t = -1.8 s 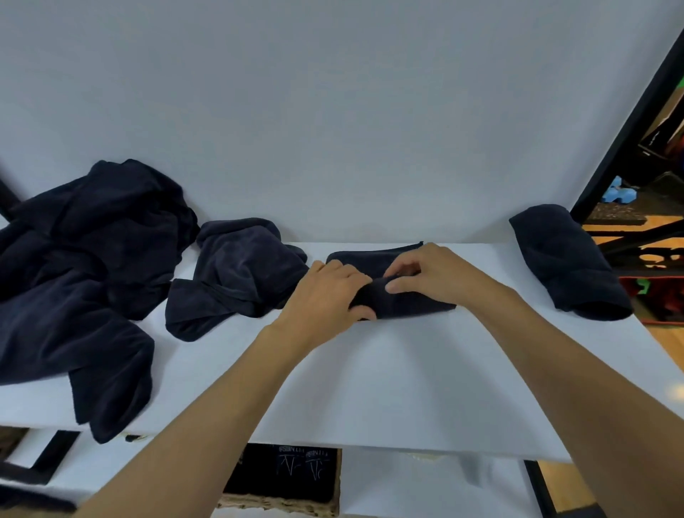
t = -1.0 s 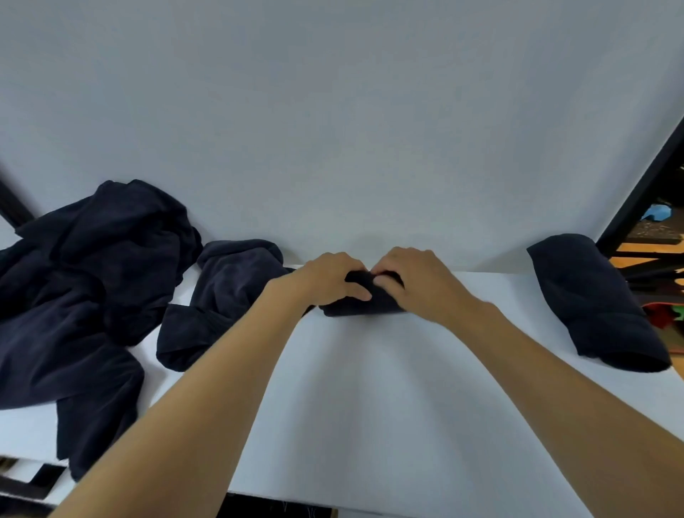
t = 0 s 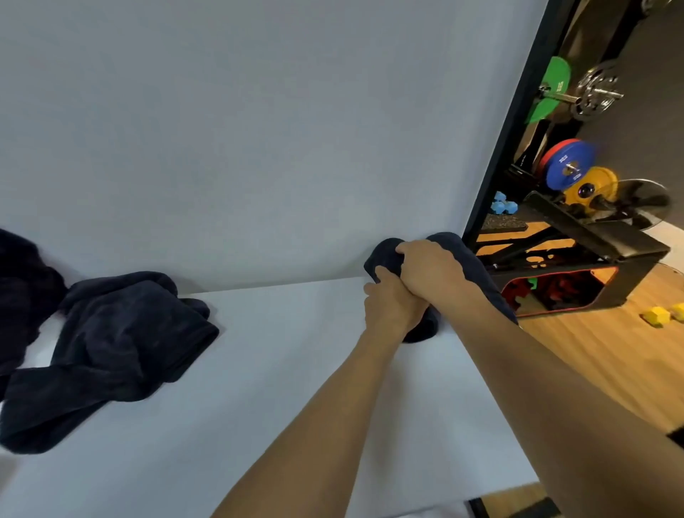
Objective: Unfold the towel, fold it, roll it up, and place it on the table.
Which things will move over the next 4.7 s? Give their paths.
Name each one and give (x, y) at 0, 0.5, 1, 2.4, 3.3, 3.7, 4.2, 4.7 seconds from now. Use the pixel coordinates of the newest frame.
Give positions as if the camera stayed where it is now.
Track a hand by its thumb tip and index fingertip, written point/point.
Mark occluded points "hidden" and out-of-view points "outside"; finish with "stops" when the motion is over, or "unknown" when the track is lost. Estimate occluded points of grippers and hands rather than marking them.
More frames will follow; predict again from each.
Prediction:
dark navy towel: (404, 290) (419, 289) (413, 289) stops
dark navy towel with white logo: (118, 347) (118, 347) (99, 350) (136, 277) (116, 322) (110, 310) (141, 316) (167, 286)
left hand: (429, 287)/(388, 276) (461, 293)/(416, 293) (80, 384)/(62, 359) outside (142, 164)/(134, 125) (109, 65)/(106, 77) (70, 87)/(53, 84) outside
right hand: (407, 260)/(404, 261) (421, 265)/(428, 248) (108, 359)/(96, 350) (167, 82)/(167, 99) (139, 147)/(118, 135) (142, 241)/(143, 186) (111, 80)/(137, 117) (262, 170)/(249, 174)

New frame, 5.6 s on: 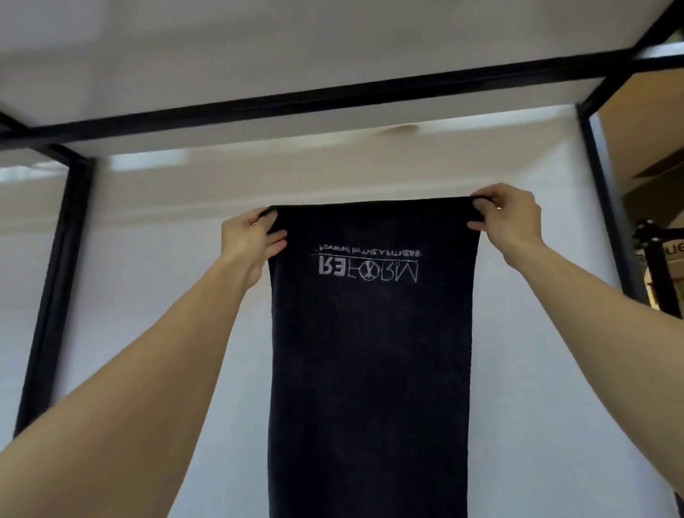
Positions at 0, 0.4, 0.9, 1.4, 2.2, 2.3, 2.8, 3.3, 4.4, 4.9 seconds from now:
dark navy towel with white logo: (370, 395) (347, 458) outside outside outside outside outside outside outside outside
left hand: (272, 218)/(272, 213) (208, 206)/(212, 214) outside outside outside outside outside outside outside outside
right hand: (483, 202)/(472, 198) (495, 188)/(488, 180) outside outside outside outside unknown

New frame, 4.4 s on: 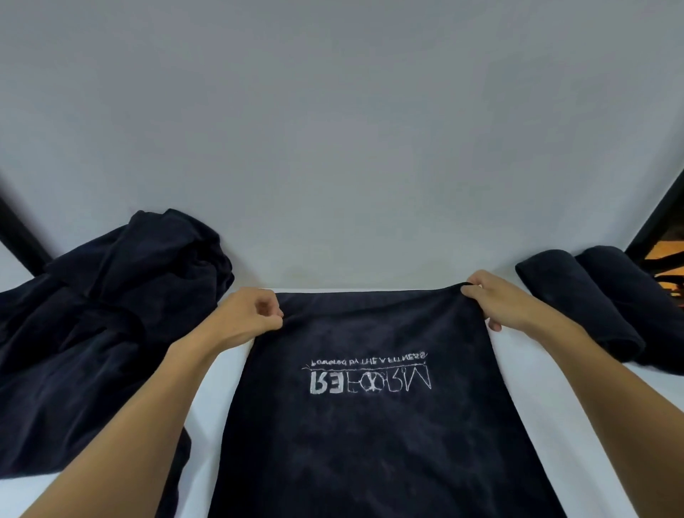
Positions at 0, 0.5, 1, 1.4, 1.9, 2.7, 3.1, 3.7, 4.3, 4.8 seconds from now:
dark navy towel with white logo: (374, 411) (376, 407) (369, 396) (365, 391) (368, 364) (377, 438) (382, 379) (372, 363) (368, 386) (354, 439)
left hand: (281, 325)/(278, 321) (282, 326)/(284, 321) (285, 290)/(283, 294) (288, 295)/(286, 290) (253, 211)/(258, 199) (202, 410)/(208, 394) (257, 314)/(262, 304) (356, 333)/(344, 302) (333, 382)/(347, 371) outside/(330, 499)
right hand: (465, 290)/(465, 299) (464, 294)/(466, 304) (452, 281)/(458, 287) (439, 284)/(444, 281) (492, 204)/(476, 194) (613, 407)/(595, 397) (505, 314)/(499, 304) (402, 316)/(402, 298) (446, 431)/(449, 391) outside/(410, 473)

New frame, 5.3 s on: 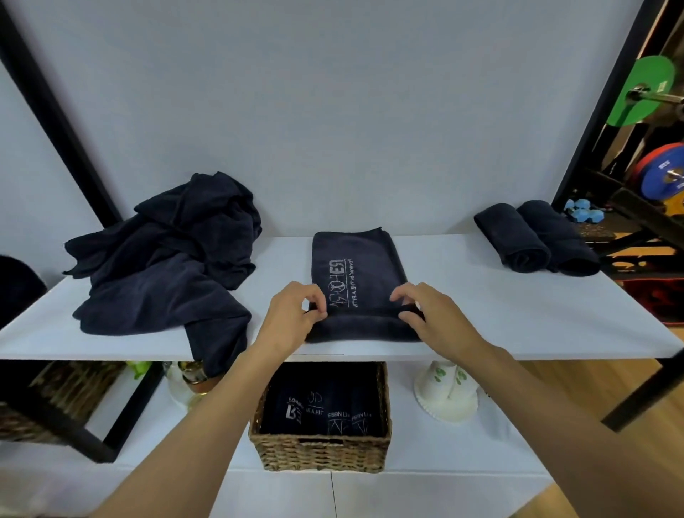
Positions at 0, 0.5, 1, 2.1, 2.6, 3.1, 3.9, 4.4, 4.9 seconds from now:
dark navy towel with white logo: (360, 290) (359, 289) (353, 280) (354, 264) (353, 258) (346, 253) (346, 260) (360, 255) (454, 253)
left hand: (321, 308)/(326, 310) (328, 333)/(326, 322) (321, 295)/(331, 297) (349, 281)/(335, 276) (351, 263)/(343, 253) (347, 244)/(338, 245) (348, 238)/(335, 249) (364, 241)/(359, 264) (472, 238)/(446, 237)
right hand: (403, 312)/(392, 303) (393, 333)/(396, 323) (388, 306)/(381, 299) (369, 267)/(366, 267) (360, 257)/(359, 255) (353, 253)/(350, 242) (348, 251)/(349, 241) (355, 226)/(356, 229) (444, 228)/(462, 237)

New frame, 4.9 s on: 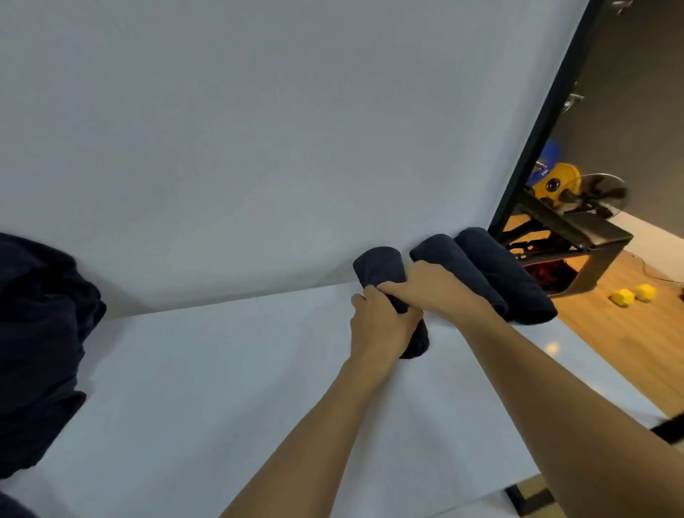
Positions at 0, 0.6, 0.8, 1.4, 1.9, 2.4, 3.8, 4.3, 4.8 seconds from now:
dark navy towel with white logo: (392, 299) (422, 286) (419, 317) hidden hidden (416, 295) stops
dark navy towel with white logo: outside outside outside outside outside (78, 451) (56, 329) (116, 360) (158, 322)
left hand: (421, 299)/(386, 293) (450, 283)/(416, 300) (405, 301)/(376, 304) outside outside unknown
right hand: (382, 282)/(407, 294) (416, 266)/(416, 258) (346, 257)/(343, 241) outside outside unknown

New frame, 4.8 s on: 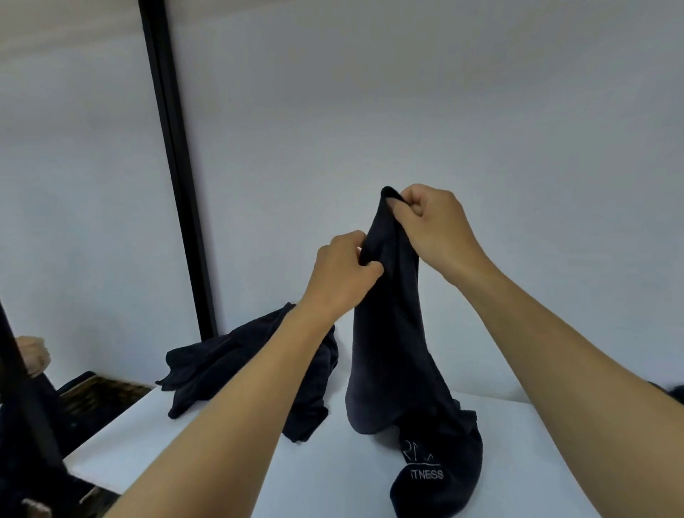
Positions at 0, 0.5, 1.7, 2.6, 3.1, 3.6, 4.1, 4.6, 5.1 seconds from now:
dark navy towel with white logo: (401, 368) (431, 351) (453, 327) (464, 194) (430, 171) outside (414, 509) (413, 492) (407, 469)
left hand: (371, 263)/(375, 257) (402, 262)/(401, 231) (362, 199)/(360, 207) outside outside (294, 398)/(297, 404) (331, 371)/(331, 375) (358, 406)/(349, 409) (355, 380)/(358, 372)
right hand: (393, 196)/(394, 213) (448, 166)/(452, 190) (567, 190)/(557, 196) outside outside (579, 430)/(588, 435) (503, 391)/(505, 398) (466, 413)/(481, 412) (481, 360)/(490, 362)

